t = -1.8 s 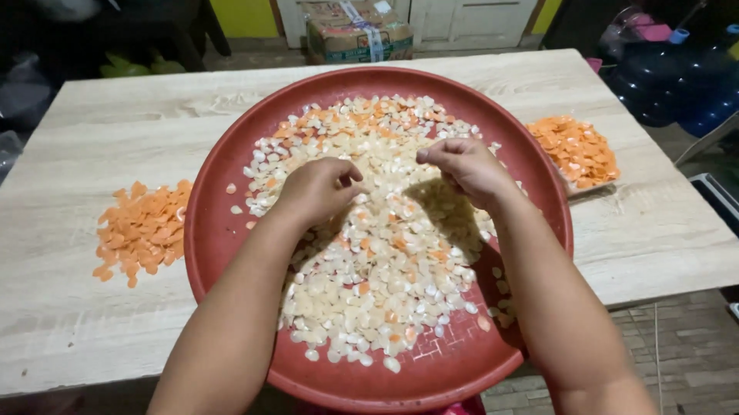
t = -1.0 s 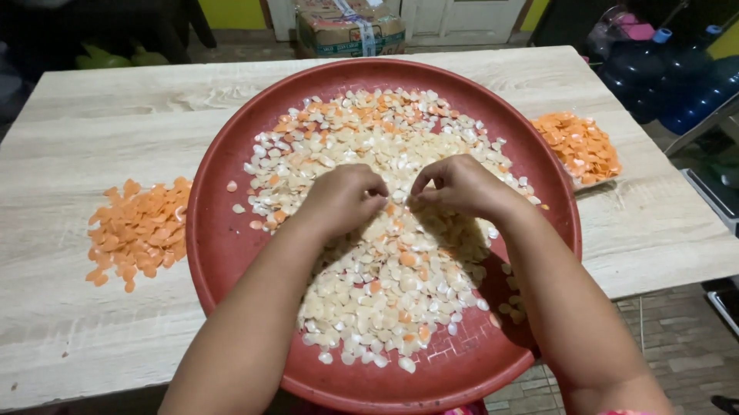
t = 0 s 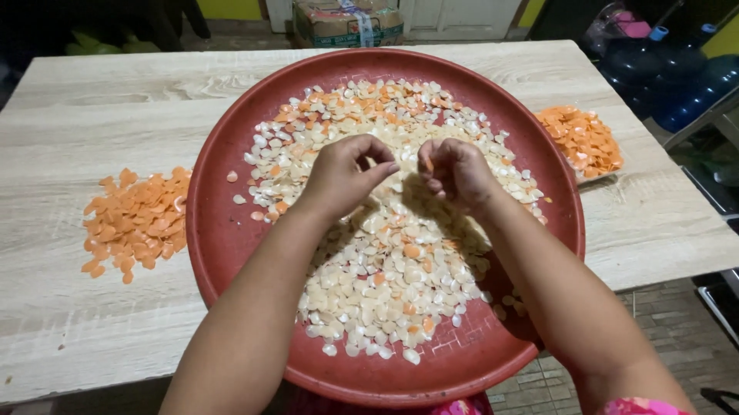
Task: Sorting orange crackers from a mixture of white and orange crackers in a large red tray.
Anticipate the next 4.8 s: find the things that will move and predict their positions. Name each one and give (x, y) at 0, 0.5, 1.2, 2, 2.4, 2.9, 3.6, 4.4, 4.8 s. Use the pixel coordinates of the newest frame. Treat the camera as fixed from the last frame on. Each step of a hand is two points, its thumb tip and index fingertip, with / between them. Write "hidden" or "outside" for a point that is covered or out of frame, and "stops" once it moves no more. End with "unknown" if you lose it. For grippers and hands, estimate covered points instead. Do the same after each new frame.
handful of orange crackers: (430, 166) hidden hidden (430, 178) (436, 176) (429, 177) (418, 178) (431, 174) (410, 195)
left hand: (394, 176)/(393, 167) (369, 201)/(367, 197) (335, 219)/(342, 208) (331, 211)/(341, 207) (373, 200)/(370, 194) (388, 185)/(383, 173) (397, 180)/(390, 170) (368, 209)/(366, 208) (403, 177)/(407, 172)
right hand: (433, 157)/(425, 165) (404, 187)/(410, 192) (421, 258)/(409, 248) (424, 174)/(430, 179) (434, 166)/(429, 167) (401, 168)/(399, 160) (416, 152)/(404, 163) (423, 138)/(411, 161) (412, 158)/(385, 183)

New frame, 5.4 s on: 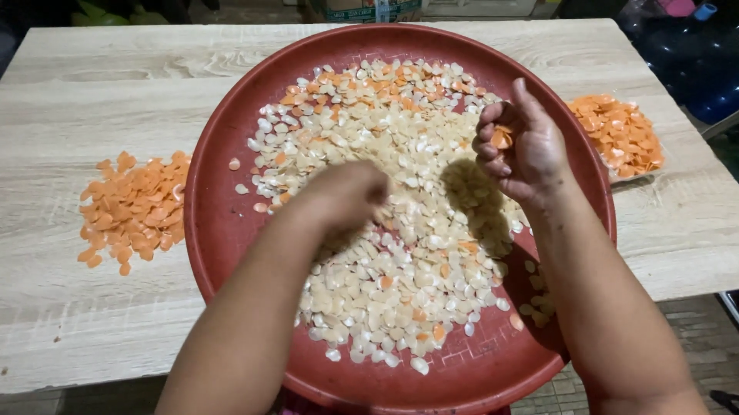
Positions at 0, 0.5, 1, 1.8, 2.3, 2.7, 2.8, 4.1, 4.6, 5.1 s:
handful of orange crackers: (501, 137) hidden hidden (433, 194) (449, 173) (470, 158) (467, 159) (443, 180) (437, 183) (422, 193)
left hand: (366, 213)/(375, 207) (354, 199)/(363, 198) (360, 201)/(364, 199) (427, 195)/(428, 182) (387, 171)/(391, 163) (382, 229)/(383, 221) (385, 239)/(386, 225) (364, 222)/(363, 211) (389, 185)/(395, 184) (412, 183)/(416, 174)
right hand: (524, 83)/(487, 119) (452, 124)/(445, 137) (443, 133)/(436, 144) (433, 135)/(412, 184) (455, 112)/(420, 159) (486, 97)/(442, 141) (482, 98)/(439, 142) (432, 138)/(425, 169) (423, 144)/(414, 172) (419, 136)/(401, 181)

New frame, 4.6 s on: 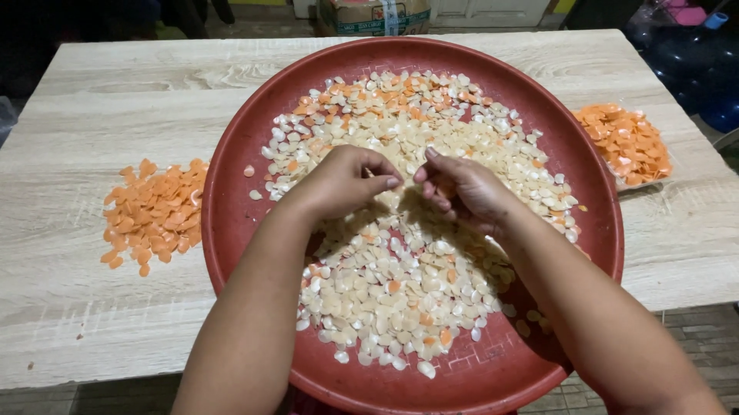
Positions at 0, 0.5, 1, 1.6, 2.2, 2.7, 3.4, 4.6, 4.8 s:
handful of orange crackers: (443, 190) (429, 200) (451, 182) (464, 173) (436, 192) hidden hidden hidden hidden
left hand: (397, 192)/(402, 191) (419, 189)/(423, 181) (366, 210)/(378, 198) (362, 197)/(359, 186) (381, 179)/(379, 175) (421, 158)/(454, 171) (459, 160)/(482, 168) (181, 162)/(162, 168) (167, 149)/(144, 148)
right hand: (430, 152)/(421, 179) (426, 145)/(408, 188) (445, 137)/(428, 173) (460, 126)/(441, 161) (425, 152)/(414, 186) (453, 134)/(440, 173) (394, 182)/(408, 188) (484, 126)/(469, 123) (478, 126)/(467, 126)

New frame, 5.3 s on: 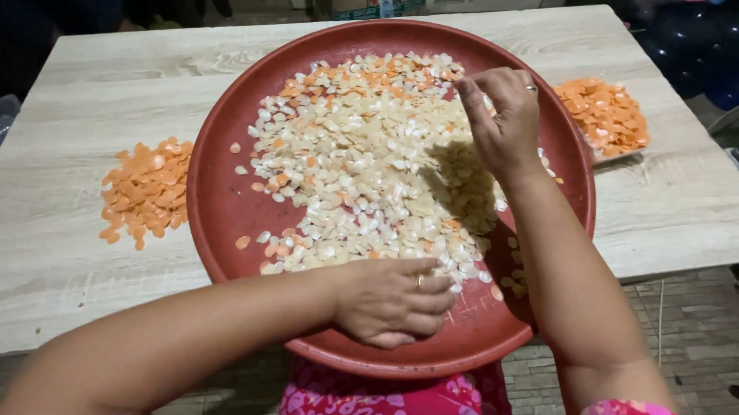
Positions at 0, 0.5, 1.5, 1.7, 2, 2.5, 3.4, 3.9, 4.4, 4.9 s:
mixed white and orange crackers: (381, 184) (376, 163) (375, 155) (385, 157) (388, 156) (388, 156) (384, 160) (387, 160) (374, 165) (374, 165)
left hand: (412, 342)/(437, 320) (417, 189)/(426, 208) (352, 123)/(353, 114) (389, 165)/(388, 131) (387, 198)/(391, 179) (372, 178)/(373, 169) (378, 145)/(382, 122) (394, 225)/(397, 157) (377, 165)/(380, 160) (391, 168)/(391, 167)
right hand: (462, 85)/(459, 94) (471, 78)/(467, 86) (422, 158)/(419, 143) (420, 175)/(415, 156) (457, 156)/(454, 138) (441, 186)/(437, 183) (430, 151)/(432, 150) (422, 197)/(420, 187) (414, 191)/(415, 185) (416, 185)/(418, 182)

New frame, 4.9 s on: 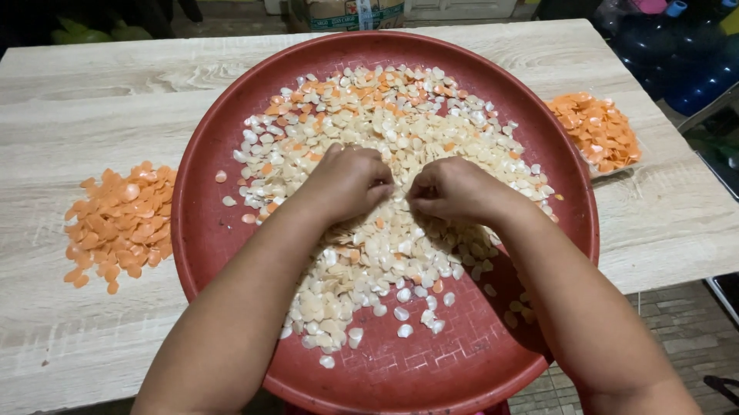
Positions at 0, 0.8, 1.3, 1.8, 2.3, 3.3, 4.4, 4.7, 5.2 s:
left hand: (390, 192)/(389, 191) (362, 154)/(353, 156) (343, 142)/(349, 137) (381, 183)/(374, 175) (348, 122)/(350, 126) (335, 167)/(335, 161) (338, 169)/(337, 169) (334, 170)/(335, 173) (333, 168)/(328, 167)
right hand: (415, 209)/(417, 205) (394, 174)/(392, 143) (408, 177)/(415, 185) (407, 177)/(405, 167) (386, 184)/(387, 174) (389, 185)/(390, 173) (390, 186)/(389, 176) (392, 186)/(390, 177) (386, 236)/(387, 225)

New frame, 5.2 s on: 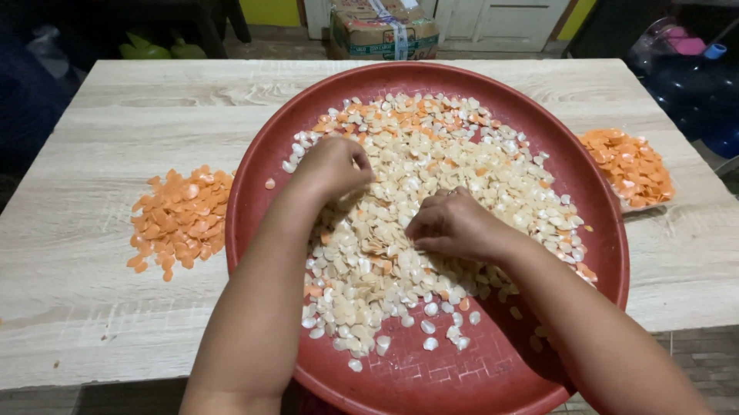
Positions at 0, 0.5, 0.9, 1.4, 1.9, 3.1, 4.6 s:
handful of orange crackers: hidden hidden (408, 191) (374, 162) hidden hidden (377, 169)
left hand: (370, 184)/(365, 183) (431, 177)/(425, 220) (420, 143)/(426, 192) (377, 117)/(385, 156) (407, 222)/(400, 218) (408, 174)/(409, 178) (384, 131)/(400, 150)
right hand: (415, 252)/(416, 242) (421, 207)/(427, 196) (428, 189)/(430, 180) (437, 213)/(431, 207) (418, 249)/(417, 239) (456, 211)/(459, 212) (457, 170)/(458, 185)

